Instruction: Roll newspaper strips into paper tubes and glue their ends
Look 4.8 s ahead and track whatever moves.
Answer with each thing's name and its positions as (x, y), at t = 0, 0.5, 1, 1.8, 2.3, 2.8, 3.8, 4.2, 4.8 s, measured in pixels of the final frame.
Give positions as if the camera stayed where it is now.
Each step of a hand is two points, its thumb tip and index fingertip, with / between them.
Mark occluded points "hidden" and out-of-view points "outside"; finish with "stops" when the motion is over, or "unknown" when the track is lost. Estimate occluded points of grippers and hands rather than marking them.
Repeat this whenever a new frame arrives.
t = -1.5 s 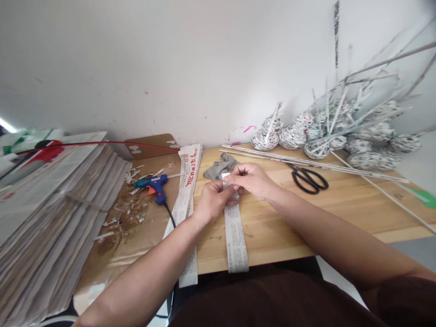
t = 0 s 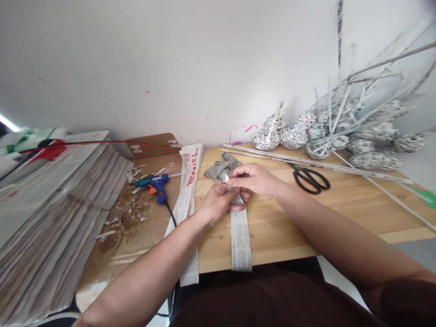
newspaper strip rolled into a tube: (239, 227) (240, 227) (239, 226) (237, 224) (238, 223) (236, 220) (236, 221) (238, 215) (239, 209)
left hand: (245, 186)/(248, 192) (247, 190)/(251, 194) (249, 192)/(253, 197) (249, 192)/(251, 196) (251, 194)/(252, 198) (249, 191)/(251, 196) stops
right hand: (226, 183)/(228, 183) (225, 179)/(233, 182) (228, 172)/(237, 178) (229, 176)/(232, 181) (231, 174)/(238, 179) (230, 179)/(232, 185) (231, 175)/(236, 179) stops

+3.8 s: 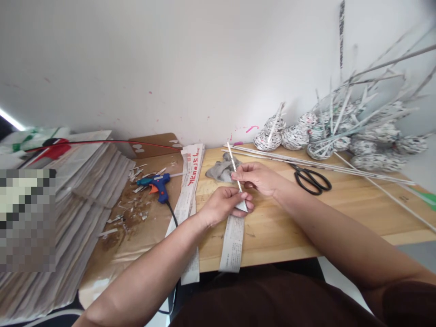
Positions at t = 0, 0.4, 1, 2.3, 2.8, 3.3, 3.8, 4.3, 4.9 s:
newspaper strip rolled into a tube: (237, 221) (239, 215) (240, 209) (243, 209) (244, 210) (240, 198) (240, 199) (246, 206) (244, 206)
left hand: (251, 193)/(254, 199) (250, 193)/(253, 199) (249, 192)/(252, 199) (252, 195)/(254, 203) (253, 196)/(255, 205) (245, 186)/(250, 191) (246, 187)/(249, 192) (252, 196)/(255, 202) (253, 197)/(256, 202)
right hand: (233, 175)/(238, 179) (234, 175)/(238, 180) (234, 173)/(235, 179) (234, 179)/(234, 185) (235, 170)/(238, 180) (229, 173)/(232, 180) (233, 170)/(223, 176) (234, 174)/(241, 180) (233, 176)/(240, 181)

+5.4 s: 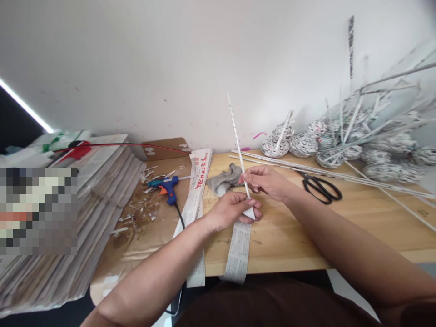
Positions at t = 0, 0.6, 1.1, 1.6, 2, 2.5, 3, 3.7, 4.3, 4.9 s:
newspaper strip rolled into a tube: (249, 208) (251, 209) (253, 206) (254, 206) (263, 212) (265, 213) (261, 210) (248, 197) (250, 192) (252, 198)
left hand: (258, 201)/(261, 207) (261, 206)/(264, 212) (262, 209)/(265, 215) (264, 211)/(268, 215) (269, 228)/(277, 233) (271, 233)/(278, 239) (269, 225)/(275, 231) (259, 205)/(264, 208) (261, 211)/(261, 216) (263, 212)/(265, 217)
right hand: (242, 176)/(240, 182) (245, 174)/(242, 180) (248, 169)/(250, 177) (238, 186)/(239, 186) (238, 187)/(236, 175) (235, 197)/(232, 192) (231, 192)/(230, 177) (236, 159)/(235, 158) (244, 175)/(245, 178) (247, 167)/(246, 172)

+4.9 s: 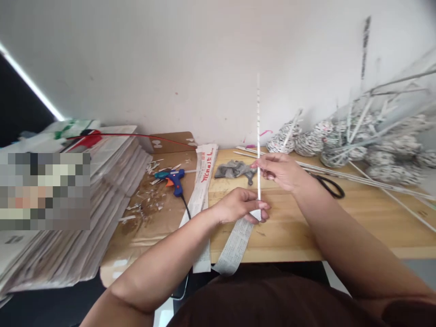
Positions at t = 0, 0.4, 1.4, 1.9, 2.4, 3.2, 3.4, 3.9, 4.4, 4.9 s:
newspaper strip rolled into a tube: (260, 191) (261, 185) (260, 173) (263, 168) (262, 162) (267, 143) (269, 139) (274, 135) (203, 106) (172, 128)
left hand: (270, 204)/(271, 210) (271, 206)/(271, 211) (270, 205)/(269, 209) (270, 208)/(271, 211) (270, 205)/(270, 208) (270, 206)/(271, 209) (269, 206)/(271, 209) (272, 209)/(272, 213) (254, 179)/(253, 179) (239, 166)/(237, 170)
right hand: (256, 161)/(254, 166) (260, 160)/(262, 166) (262, 160)/(258, 166) (262, 160)/(265, 167) (260, 167)/(258, 172) (263, 163)/(260, 168) (263, 168)/(266, 169) (264, 160)/(257, 169) (257, 173)/(253, 173) (242, 178)/(248, 182)

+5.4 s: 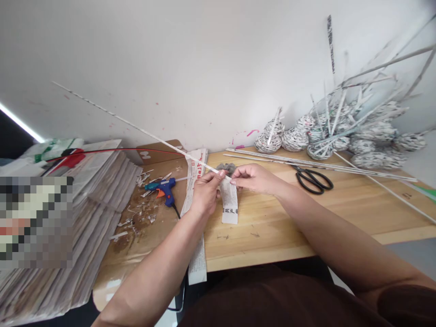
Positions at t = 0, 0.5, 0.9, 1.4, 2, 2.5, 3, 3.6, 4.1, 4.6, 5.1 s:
newspaper strip rolled into a tube: (153, 137) (198, 147) (215, 121) (221, 113) (247, 107) (272, 93) (293, 138) (294, 185) (274, 211) (273, 230) (268, 231)
left hand: (226, 172)/(226, 174) (241, 182)/(242, 185) (255, 200)/(253, 200) (254, 199)/(254, 198) (252, 200)/(252, 195) (244, 192)/(244, 187) (232, 180)/(228, 176) (208, 162)/(208, 163) stops
right hand: (229, 183)/(233, 185) (240, 164)/(231, 170) (236, 180)/(238, 181) (238, 177)/(233, 179) (241, 174)/(239, 173) (241, 175)/(240, 174) (240, 167)/(250, 170) (237, 170)/(235, 180) (249, 197)/(249, 198) (244, 201)/(243, 215) (237, 203)/(242, 211)

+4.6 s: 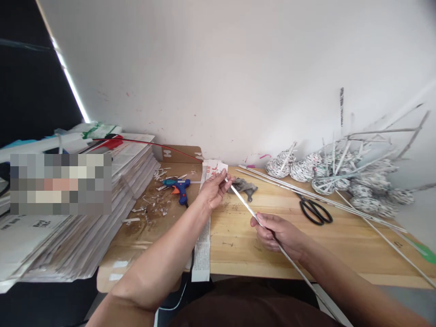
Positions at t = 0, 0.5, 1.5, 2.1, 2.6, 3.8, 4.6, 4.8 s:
newspaper strip rolled into a tube: (279, 244) (274, 245) (280, 242) (279, 237) (271, 228) (272, 232) (271, 233) (273, 237)
left hand: (226, 170)/(226, 172) (228, 171)/(228, 173) (219, 168)/(222, 172) (211, 166)/(218, 169) (214, 168)/(220, 168) (206, 164)/(212, 165) (202, 163)/(209, 164) (202, 162)/(210, 163)
right hand: (257, 214)/(252, 227) (251, 214)/(252, 223) (257, 214)/(257, 227) (274, 223)/(264, 239) (259, 222)/(261, 229) (277, 225)/(271, 243) (274, 234)/(275, 250) (275, 231)/(271, 250)

